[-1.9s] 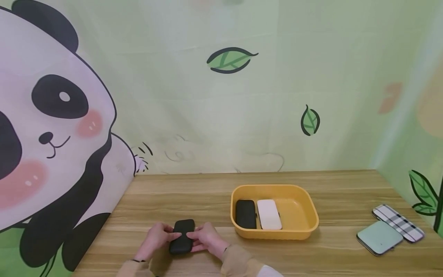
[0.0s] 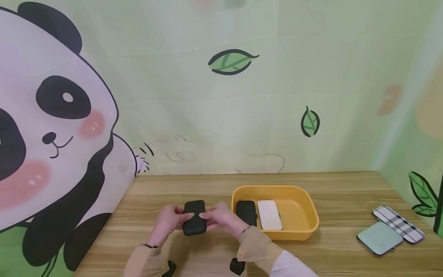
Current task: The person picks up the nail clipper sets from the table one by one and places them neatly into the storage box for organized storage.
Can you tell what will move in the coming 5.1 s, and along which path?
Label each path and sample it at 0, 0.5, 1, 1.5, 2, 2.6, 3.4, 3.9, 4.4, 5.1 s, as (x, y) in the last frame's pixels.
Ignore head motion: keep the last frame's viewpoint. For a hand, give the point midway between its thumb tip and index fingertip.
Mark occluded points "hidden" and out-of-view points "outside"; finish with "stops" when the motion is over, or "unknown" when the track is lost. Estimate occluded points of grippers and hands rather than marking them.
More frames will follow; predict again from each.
black nail clipper case: (195, 217) (202, 212) (209, 210) (213, 209) (217, 209) (222, 208) (229, 205) (233, 206) (237, 205) (244, 204)
left hand: (190, 209) (197, 203) (203, 202) (208, 201) (211, 201) (214, 200) (221, 198) (224, 198) (228, 197) (229, 192)
right hand: (200, 209) (207, 204) (213, 202) (217, 201) (220, 201) (225, 201) (231, 198) (235, 198) (238, 198) (246, 196)

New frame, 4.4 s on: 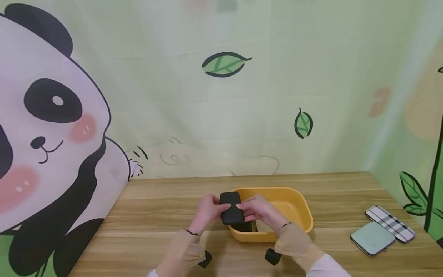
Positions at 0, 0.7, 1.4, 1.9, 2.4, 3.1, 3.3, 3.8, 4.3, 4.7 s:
black nail clipper case: (232, 208) (239, 206) (247, 204) (254, 203) (261, 204) (269, 204) (272, 204) (278, 206) (284, 208) (285, 212)
right hand: (233, 200) (241, 199) (248, 198) (254, 197) (260, 198) (267, 198) (271, 199) (277, 200) (281, 202) (282, 206)

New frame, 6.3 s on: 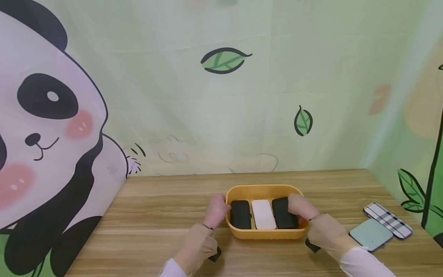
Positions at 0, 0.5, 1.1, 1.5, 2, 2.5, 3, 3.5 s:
left hand: (225, 203) (225, 203) (225, 202) (226, 201) (227, 200) (227, 198) (225, 191) (240, 187)

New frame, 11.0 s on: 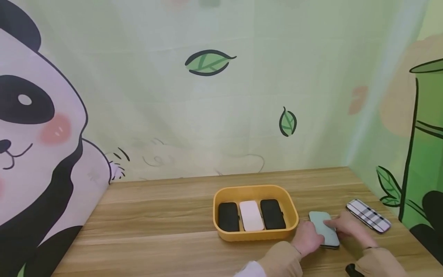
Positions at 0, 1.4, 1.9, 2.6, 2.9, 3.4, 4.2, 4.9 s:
mint green nail clipper case: (324, 229) (330, 220) (326, 212) (314, 207) (306, 205) (296, 201) (283, 199) (271, 197)
right hand: (317, 218) (321, 209) (319, 201) (307, 198) (299, 196) (291, 192) (279, 189) (269, 188)

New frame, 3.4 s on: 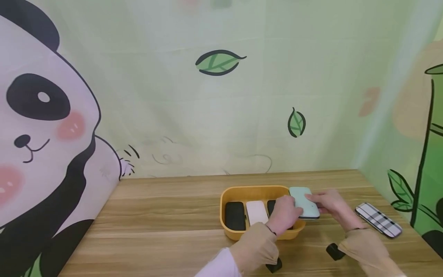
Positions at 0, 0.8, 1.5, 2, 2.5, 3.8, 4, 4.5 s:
mint green nail clipper case: (304, 202) (291, 200) (279, 198) (271, 199) (266, 198) (256, 199) (254, 200) (252, 202)
left hand: (290, 205) (276, 202) (266, 201) (258, 201) (255, 198) (239, 193) (234, 191) (224, 189)
right hand: (298, 193) (286, 190) (276, 188) (268, 190) (264, 189) (253, 190) (251, 190) (249, 192)

